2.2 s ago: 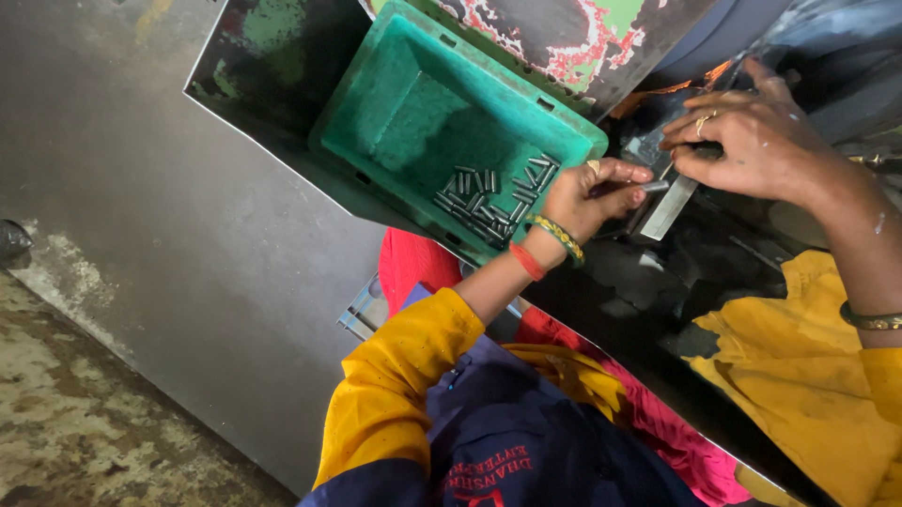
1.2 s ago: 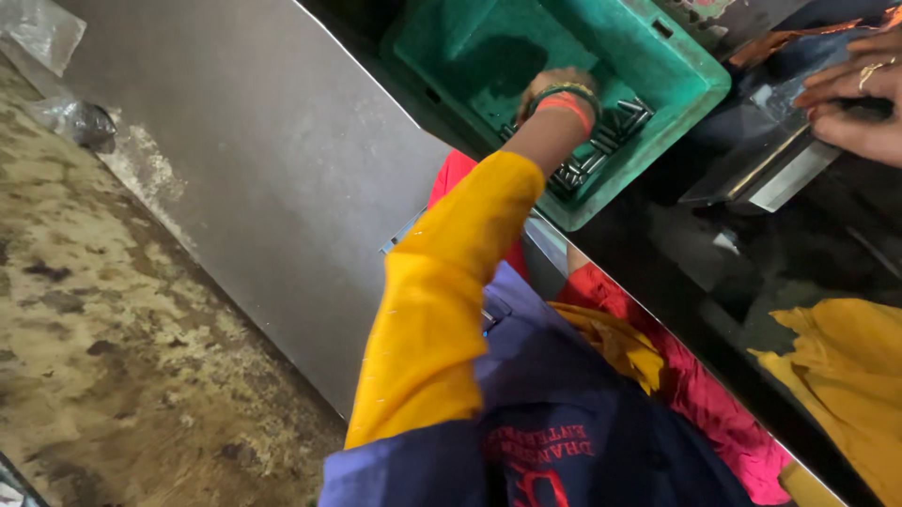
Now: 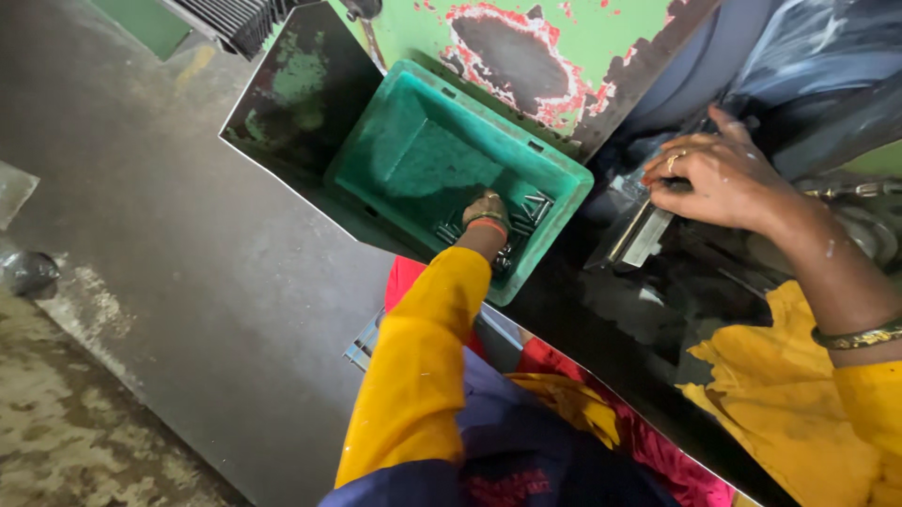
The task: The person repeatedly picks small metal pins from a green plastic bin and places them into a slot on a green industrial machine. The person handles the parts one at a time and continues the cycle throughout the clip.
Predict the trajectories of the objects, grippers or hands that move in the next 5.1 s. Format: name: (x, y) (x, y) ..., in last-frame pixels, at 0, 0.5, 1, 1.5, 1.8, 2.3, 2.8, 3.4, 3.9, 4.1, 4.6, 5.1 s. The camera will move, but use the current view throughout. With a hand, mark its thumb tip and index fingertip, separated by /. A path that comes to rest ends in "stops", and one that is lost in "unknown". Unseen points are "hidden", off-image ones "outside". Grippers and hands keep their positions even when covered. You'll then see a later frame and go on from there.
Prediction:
handful of metal pins: hidden (610, 216) (624, 182) (606, 201) (611, 205) (631, 194) (606, 195) (600, 187) (594, 181) (630, 201) (578, 184) (632, 212)
left hand: (509, 221)/(487, 191) (618, 217)/(619, 215) (644, 198)/(645, 181) (623, 213)/(630, 194) (645, 217)/(641, 206) (630, 191)/(649, 177) (613, 196)/(627, 180) (638, 204)/(648, 188) (592, 181)/(605, 166) (623, 213)/(623, 203) (578, 144)/(583, 144) (613, 214)/(622, 200)
right hand: (655, 200)/(650, 185) (658, 189)/(652, 177) (648, 200)/(644, 168) (658, 197)/(653, 180) (662, 187)/(657, 177) (653, 209)/(653, 173) (659, 197)/(658, 176) (648, 201)/(647, 169) (654, 196)/(653, 174) (657, 192)/(654, 173) (644, 209)/(647, 178) (657, 193)/(655, 175)

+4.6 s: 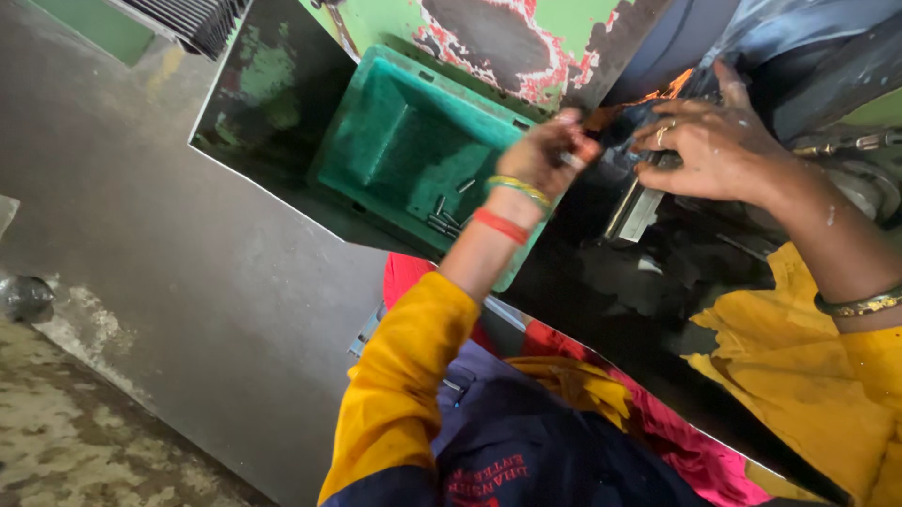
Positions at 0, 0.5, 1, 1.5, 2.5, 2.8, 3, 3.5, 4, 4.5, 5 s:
handful of metal pins: (571, 159) (628, 183) hidden hidden hidden hidden hidden hidden hidden hidden hidden
handful of metal pins: hidden hidden hidden hidden hidden (551, 162) (589, 172) (599, 166) (600, 190) (608, 174) (595, 168)
left hand: (568, 117)/(573, 116) (610, 186)/(618, 172) (601, 127)/(598, 113) (521, 208)/(547, 171) (528, 201)/(515, 196) (567, 153)/(573, 151) (596, 149)/(616, 150) (607, 161)/(616, 154) (607, 175)/(625, 160) (637, 181)/(634, 172) (597, 185)/(603, 144)
right hand: (641, 179)/(642, 146) (653, 161)/(650, 142) (660, 176)/(654, 144) (667, 165)/(664, 144) (658, 160)/(652, 144) (656, 154)/(651, 137) (655, 151)/(649, 133) (654, 148)/(648, 133) (655, 148)/(647, 137) (658, 141)/(642, 133) (651, 164)/(647, 145)

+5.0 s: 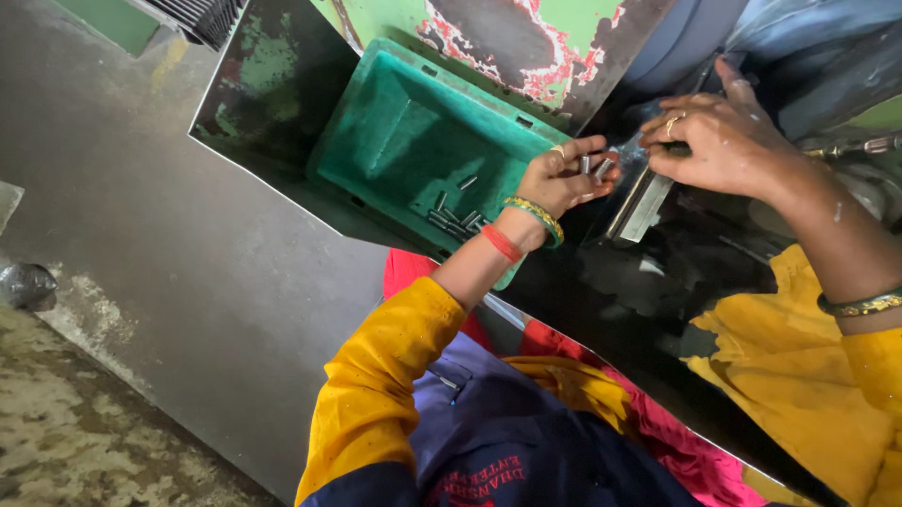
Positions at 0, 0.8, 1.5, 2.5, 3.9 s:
left hand: (596, 183)/(603, 142) (610, 183)/(631, 150) (620, 146)/(631, 133) (514, 202)/(521, 189) (632, 181)/(626, 168)
right hand: (652, 162)/(648, 143) (646, 180)/(645, 149) (648, 174)/(647, 138) (673, 163)/(665, 139) (656, 155)/(653, 142)

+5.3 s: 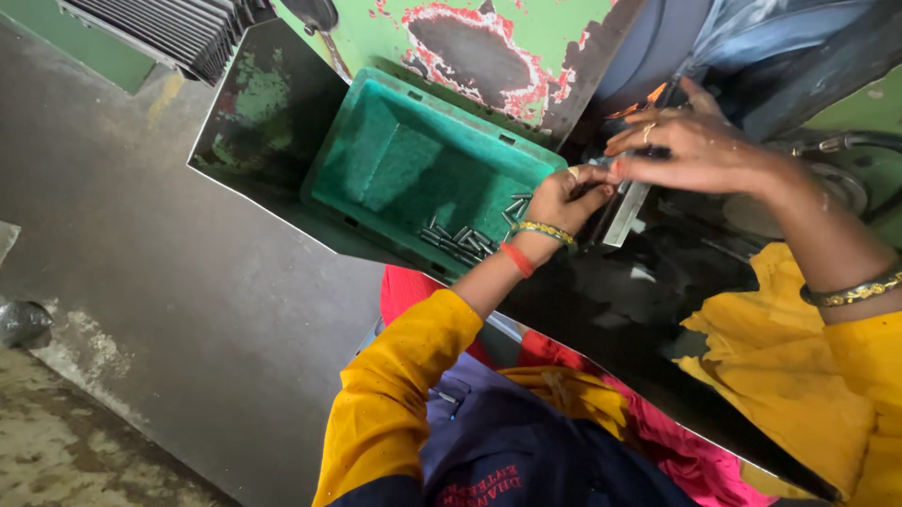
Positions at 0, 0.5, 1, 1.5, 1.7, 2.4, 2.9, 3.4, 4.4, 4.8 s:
handful of metal pins: (592, 183) (558, 179) (527, 174) (597, 189) (603, 189) hidden hidden hidden hidden hidden
small metal pin: hidden hidden hidden hidden hidden hidden hidden (540, 172) (583, 182) (621, 186)
left hand: (611, 190)/(614, 181) (525, 166)/(528, 177) (532, 184)/(540, 151) (598, 195)/(599, 176) (610, 196)/(604, 182) (519, 207)/(524, 192) (535, 184)/(521, 179) (535, 186)/(538, 177) (572, 192)/(576, 170) (612, 197)/(607, 177)
right hand: (622, 174)/(614, 154) (625, 181)/(622, 167) (628, 174)/(624, 158) (636, 168)/(629, 155) (637, 163)/(628, 150) (636, 181)/(638, 160) (629, 181)/(632, 162) (630, 176)/(626, 162) (624, 176)/(620, 165) (629, 162)/(625, 152)

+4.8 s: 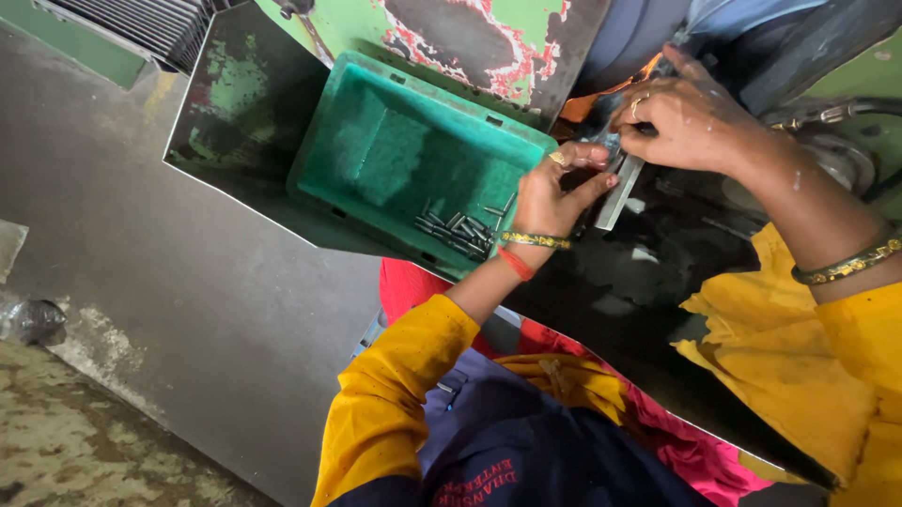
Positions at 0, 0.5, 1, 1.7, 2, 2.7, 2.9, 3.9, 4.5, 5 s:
small metal pin: hidden hidden hidden (541, 150) (615, 166) hidden hidden hidden hidden hidden
left hand: (606, 177)/(600, 156) (525, 169)/(509, 164) (500, 194)/(505, 183) (528, 165)/(528, 155) (604, 183)/(600, 170) (468, 221)/(468, 211) (470, 223)/(472, 211) (481, 225)/(495, 195) (481, 222)/(481, 204) (497, 233)/(486, 225)
right hand: (624, 139)/(621, 129) (614, 165)/(614, 151) (610, 161)/(612, 151) (629, 146)/(627, 134) (635, 140)/(628, 128) (636, 152)/(628, 137) (638, 151)/(635, 134) (633, 139)/(628, 125) (642, 132)/(636, 120) (629, 144)/(630, 136)

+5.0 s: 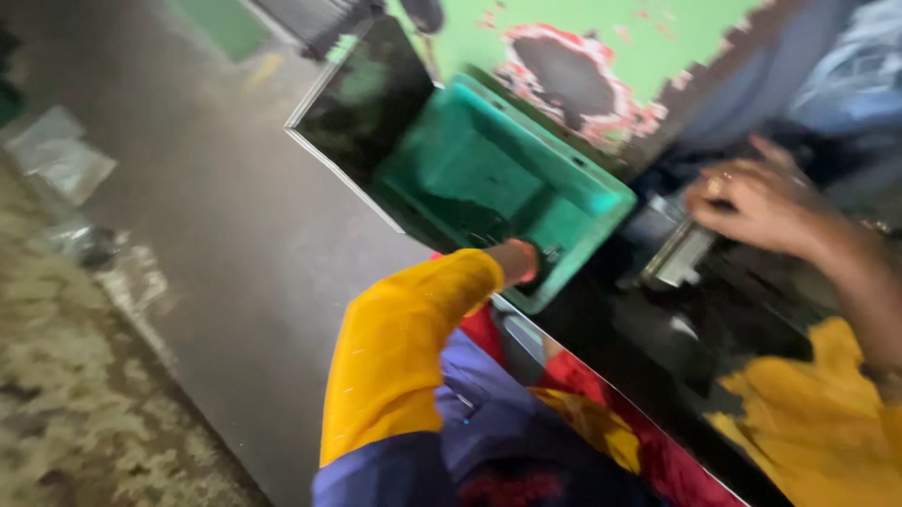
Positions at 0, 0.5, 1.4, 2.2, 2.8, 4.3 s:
handful of metal pins: hidden (552, 193) (656, 221) (575, 219) (650, 227) (573, 220)
left hand: (541, 270)/(532, 260) (548, 174)/(564, 176) (696, 229)/(688, 225) (570, 216)/(587, 201) (684, 239)/(680, 229) (580, 193)/(597, 202)
right hand: (695, 216)/(697, 209) (706, 223)/(699, 208) (711, 201)/(698, 193) (702, 219)/(699, 205) (708, 207)/(695, 198) (691, 230)/(693, 208)

